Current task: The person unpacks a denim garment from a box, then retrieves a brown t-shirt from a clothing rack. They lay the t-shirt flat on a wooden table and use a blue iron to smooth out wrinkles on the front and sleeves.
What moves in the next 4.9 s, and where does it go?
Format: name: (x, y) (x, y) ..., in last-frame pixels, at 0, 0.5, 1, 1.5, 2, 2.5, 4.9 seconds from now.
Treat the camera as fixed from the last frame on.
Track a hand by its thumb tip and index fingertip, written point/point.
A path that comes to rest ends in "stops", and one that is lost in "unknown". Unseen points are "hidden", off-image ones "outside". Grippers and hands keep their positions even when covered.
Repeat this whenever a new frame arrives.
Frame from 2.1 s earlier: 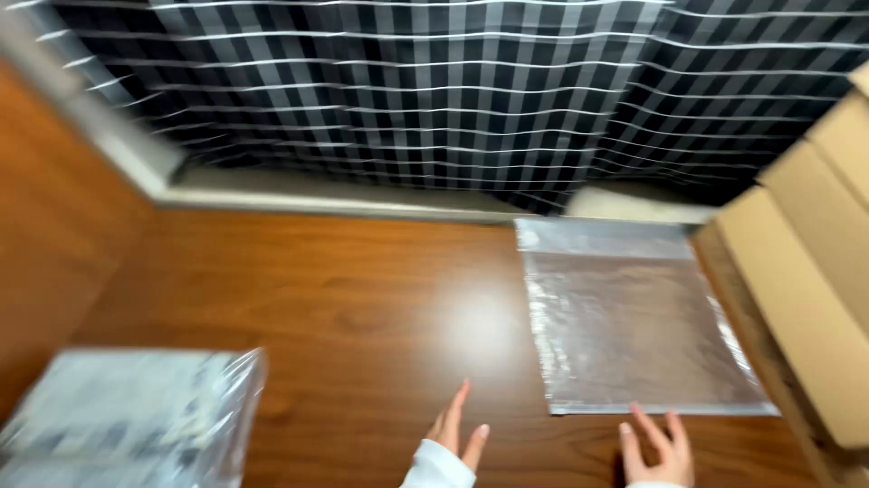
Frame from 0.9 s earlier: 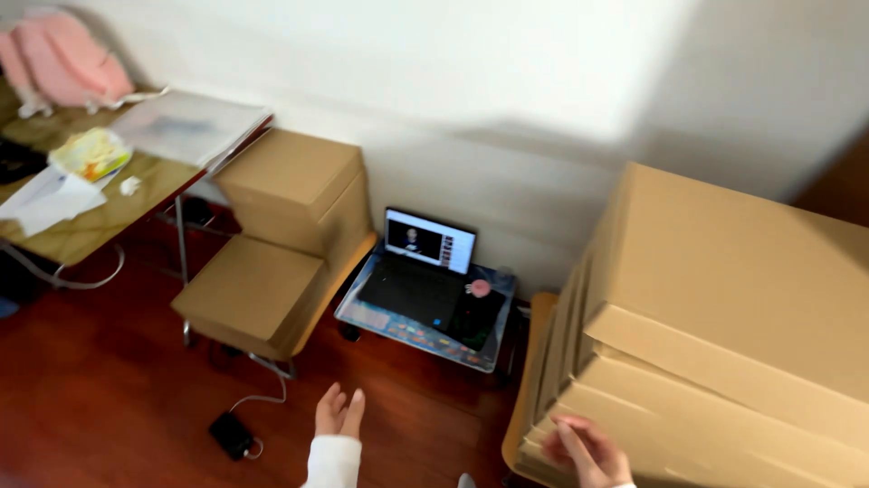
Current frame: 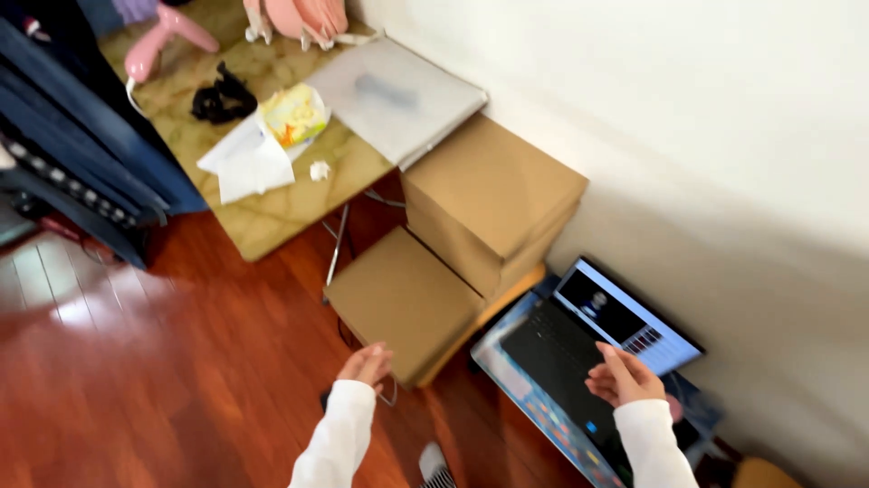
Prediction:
flat cardboard mailer box: (493, 190) (493, 190) (502, 202) (574, 267) outside hidden hidden
left hand: (379, 352)/(383, 346) (413, 248)/(418, 246) (402, 187)/(406, 189) (457, 223)/(458, 229) (553, 410)/(572, 413) outside unknown
right hand: (608, 351)/(600, 346) (547, 251)/(543, 263) (563, 264)/(564, 279) (669, 417)/(677, 423) outside unknown

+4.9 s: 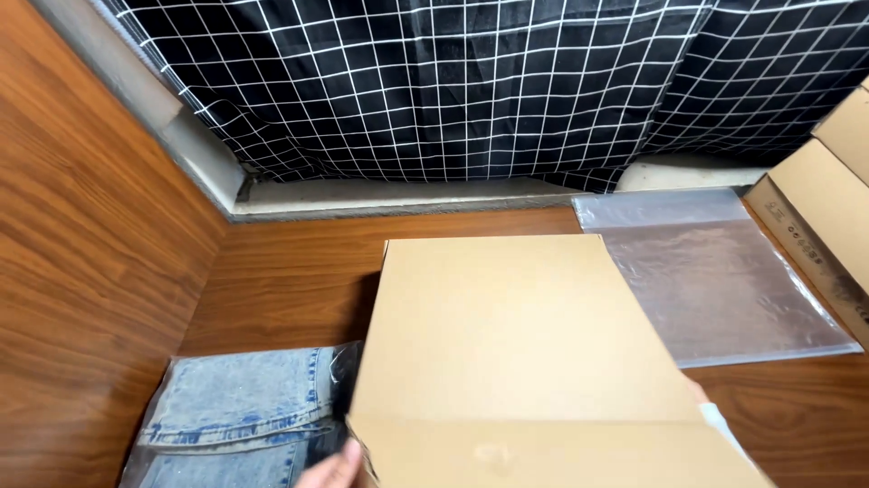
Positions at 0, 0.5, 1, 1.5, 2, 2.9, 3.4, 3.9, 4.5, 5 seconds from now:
flat cardboard mailer box: (513, 346) (498, 285) (491, 257) (491, 257) (491, 257) (491, 257) (491, 257) (489, 247) (498, 327) (481, 345)
folded denim garment in clear bag: (242, 423) (242, 423) (242, 423) (271, 440) (268, 440) (505, 326) (479, 339) (479, 339) hidden hidden
left hand: (358, 441)/(381, 454) (368, 88)/(356, 65) (285, 353)/(280, 329) (197, 457)/(169, 449) (174, 441)/(190, 449) (409, 333)/(408, 342) (405, 274)/(389, 255) (374, 214)/(363, 197) (340, 343)/(375, 341) (377, 421)/(354, 402)
right hand: (648, 389)/(639, 369) (641, 362)/(634, 339) (649, 362)/(658, 331) (351, 427)/(396, 384) (374, 404)/(376, 423) (625, 292)/(622, 289) (639, 341)/(645, 322) (618, 388)/(630, 357) (723, 346)/(667, 334) (631, 415)/(635, 425)

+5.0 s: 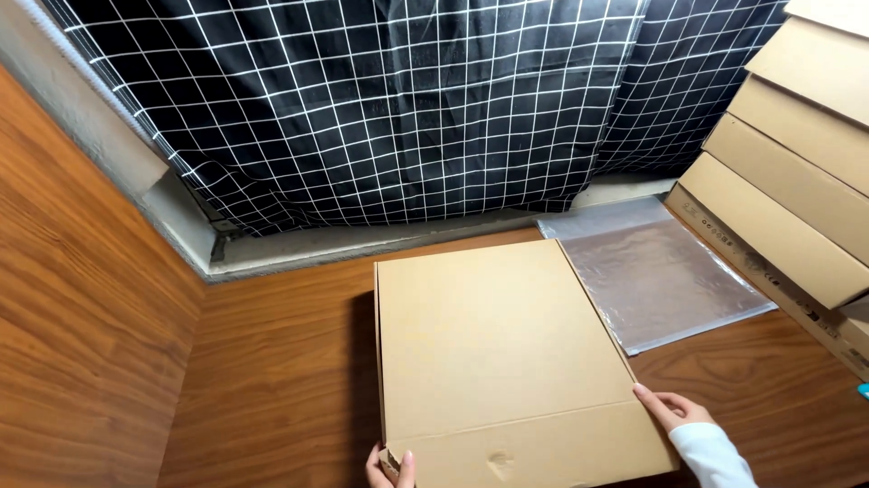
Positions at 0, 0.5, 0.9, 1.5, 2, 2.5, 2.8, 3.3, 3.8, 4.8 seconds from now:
flat cardboard mailer box: (496, 355) (497, 360) (503, 348) (518, 298) (495, 263) (495, 271) (493, 280) (515, 294) (493, 358) (465, 360)
left hand: (408, 453)/(378, 441) (397, 447)/(357, 439) (378, 418)/(369, 397) (316, 355)/(318, 329) (321, 259)/(317, 311) (335, 271)/(304, 214) (292, 256)/(337, 244) (355, 326)/(315, 273) (347, 462)/(329, 412) (357, 438)/(346, 423)
right hand: (639, 390)/(642, 400) (633, 388)/(636, 395) (658, 382)/(645, 391) (705, 284)/(682, 255) (640, 208)/(639, 229) (626, 225)/(655, 183) (650, 217)/(641, 194) (669, 279)/(683, 232) (647, 399)/(644, 391) (597, 389)/(594, 384)

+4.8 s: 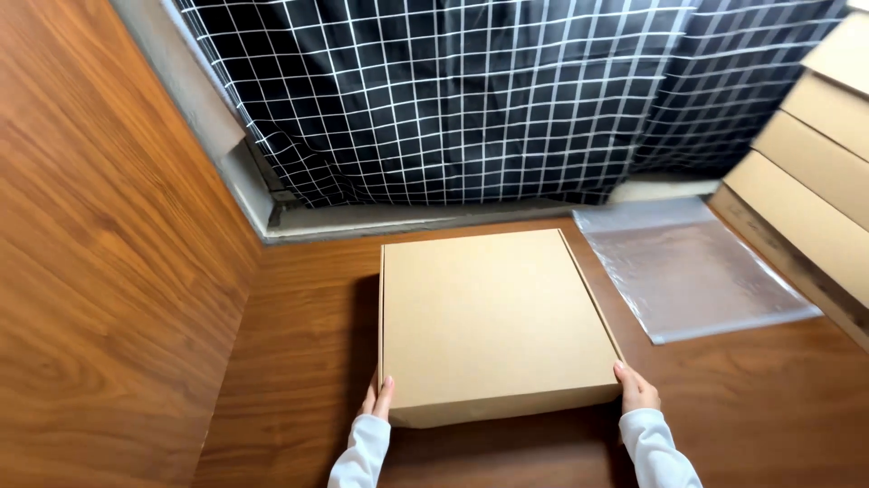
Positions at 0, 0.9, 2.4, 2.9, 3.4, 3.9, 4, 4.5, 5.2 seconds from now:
flat cardboard mailer box: (492, 325) outside hidden hidden hidden hidden hidden hidden hidden
left hand: (389, 380)/(378, 371) outside unknown
right hand: (619, 367)/(617, 365) outside outside unknown

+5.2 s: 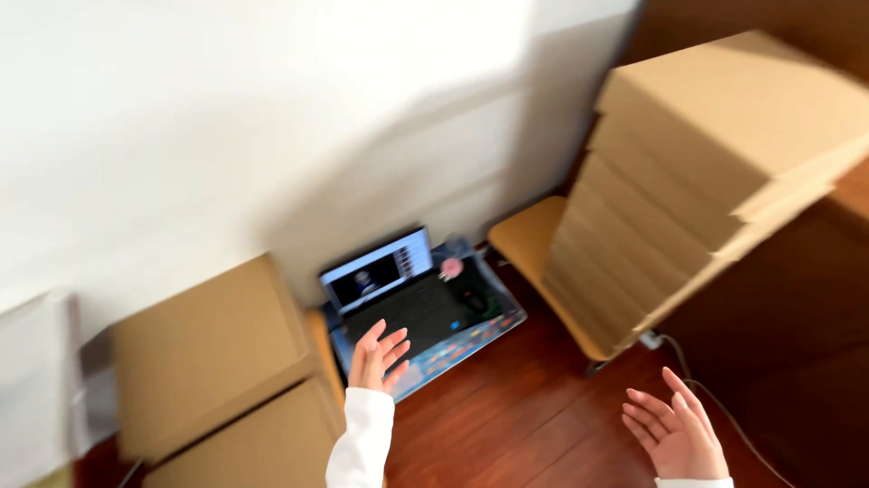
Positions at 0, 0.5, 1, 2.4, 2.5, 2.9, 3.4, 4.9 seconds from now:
left hand: (371, 344)/(382, 330) (493, 240)/(505, 241) (689, 263)/(702, 266) outside outside outside outside unknown
right hand: (676, 401)/(662, 374) (790, 387)/(773, 362) outside outside outside outside outside outside

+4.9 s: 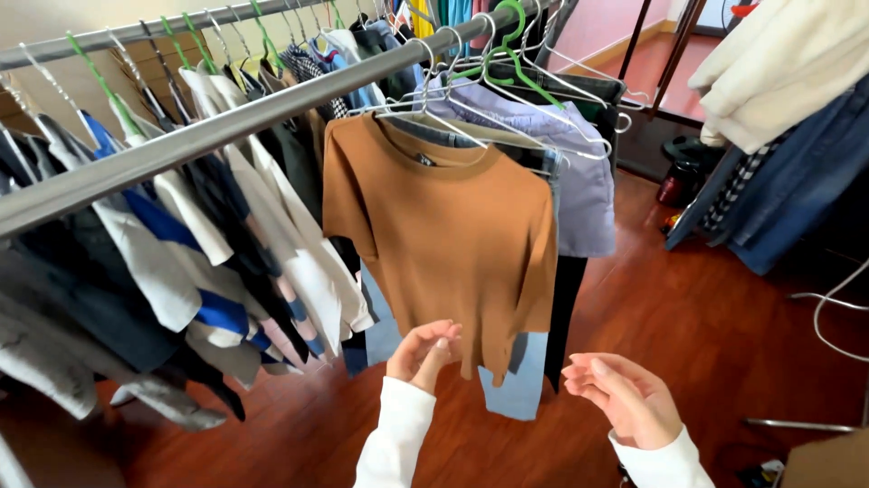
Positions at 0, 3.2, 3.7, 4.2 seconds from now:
brown t-shirt: (445, 237) hidden outside outside
white wire hanger: (432, 119) (14, 413) hidden hidden
right hand: (597, 364)/(576, 357) outside/(5, 396) outside outside

